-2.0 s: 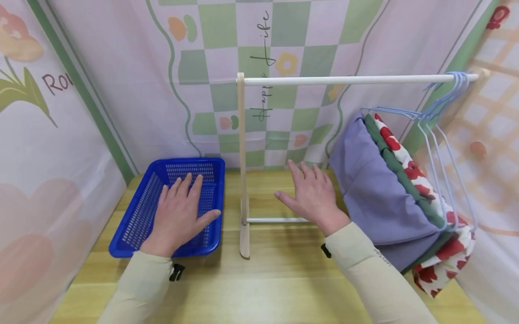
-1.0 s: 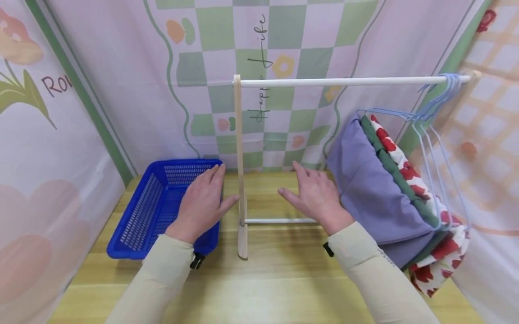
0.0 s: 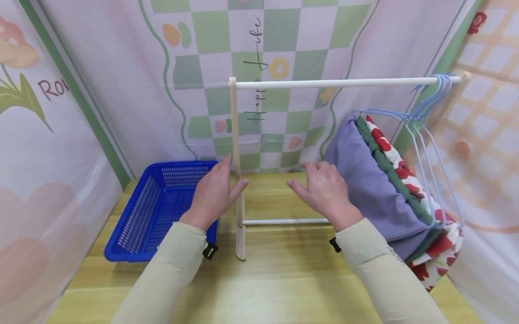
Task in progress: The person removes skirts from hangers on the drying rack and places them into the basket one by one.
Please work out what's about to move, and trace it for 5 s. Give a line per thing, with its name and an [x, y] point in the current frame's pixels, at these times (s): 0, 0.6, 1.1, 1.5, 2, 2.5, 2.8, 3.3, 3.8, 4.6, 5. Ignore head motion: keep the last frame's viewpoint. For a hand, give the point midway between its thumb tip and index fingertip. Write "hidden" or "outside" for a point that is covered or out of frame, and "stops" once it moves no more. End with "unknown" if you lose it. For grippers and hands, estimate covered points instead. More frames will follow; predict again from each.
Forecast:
right hand: [308, 175] [318, 168] [327, 161] [338, 152] [359, 139] [394, 127] [406, 127] [415, 132] [418, 135] [415, 142] [413, 139]

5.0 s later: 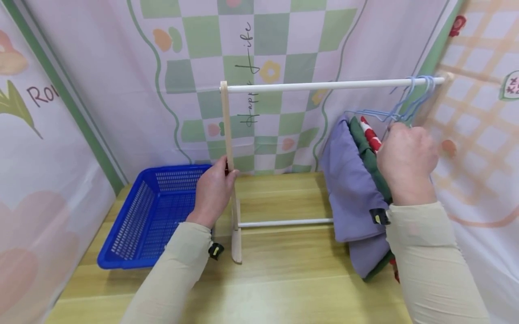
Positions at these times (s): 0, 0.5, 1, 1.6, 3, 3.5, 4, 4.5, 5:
purple skirt: [354, 193] [352, 195] [346, 195] [336, 196] [309, 193] [300, 195] [288, 196] [286, 198] [281, 202]
light blue wire hanger: [393, 120] [384, 119] [373, 120] [359, 122] [324, 129] [311, 128] [298, 130] [293, 131] [285, 132]
right hand: [401, 139] [392, 132] [385, 133] [373, 132] [338, 139] [326, 138] [316, 139] [309, 139] [300, 140]

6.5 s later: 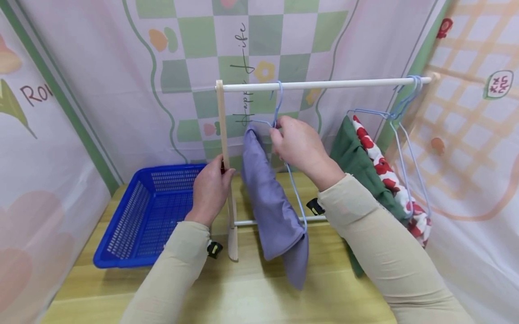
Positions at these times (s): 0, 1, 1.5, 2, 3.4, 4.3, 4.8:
left hand: [243, 163] [235, 165] [255, 189] [265, 199] [263, 214] [256, 207] [259, 202]

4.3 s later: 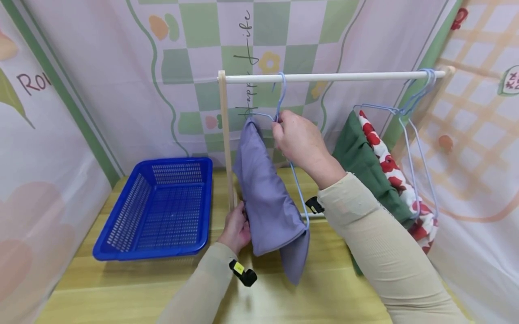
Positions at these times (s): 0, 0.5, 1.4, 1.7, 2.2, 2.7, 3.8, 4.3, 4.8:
left hand: [258, 202] [260, 197] [262, 199] [262, 197] [261, 194] [259, 189] [259, 170] [255, 158] [250, 146]

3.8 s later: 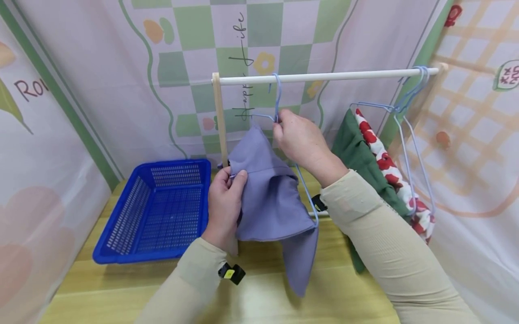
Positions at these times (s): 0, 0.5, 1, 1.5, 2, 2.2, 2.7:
purple skirt: [272, 200] [266, 200] [262, 196] [256, 193] [246, 185] [240, 182] [226, 175]
left hand: [254, 170] [250, 159] [244, 147] [233, 141] [212, 128] [201, 123] [171, 112]

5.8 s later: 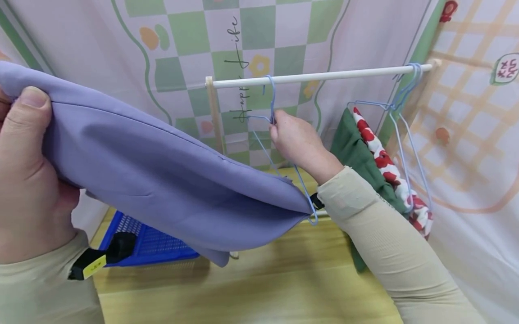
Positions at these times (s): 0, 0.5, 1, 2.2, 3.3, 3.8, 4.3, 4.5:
purple skirt: hidden hidden [195, 205] [225, 219] [221, 227] [221, 228] [222, 225] [225, 226]

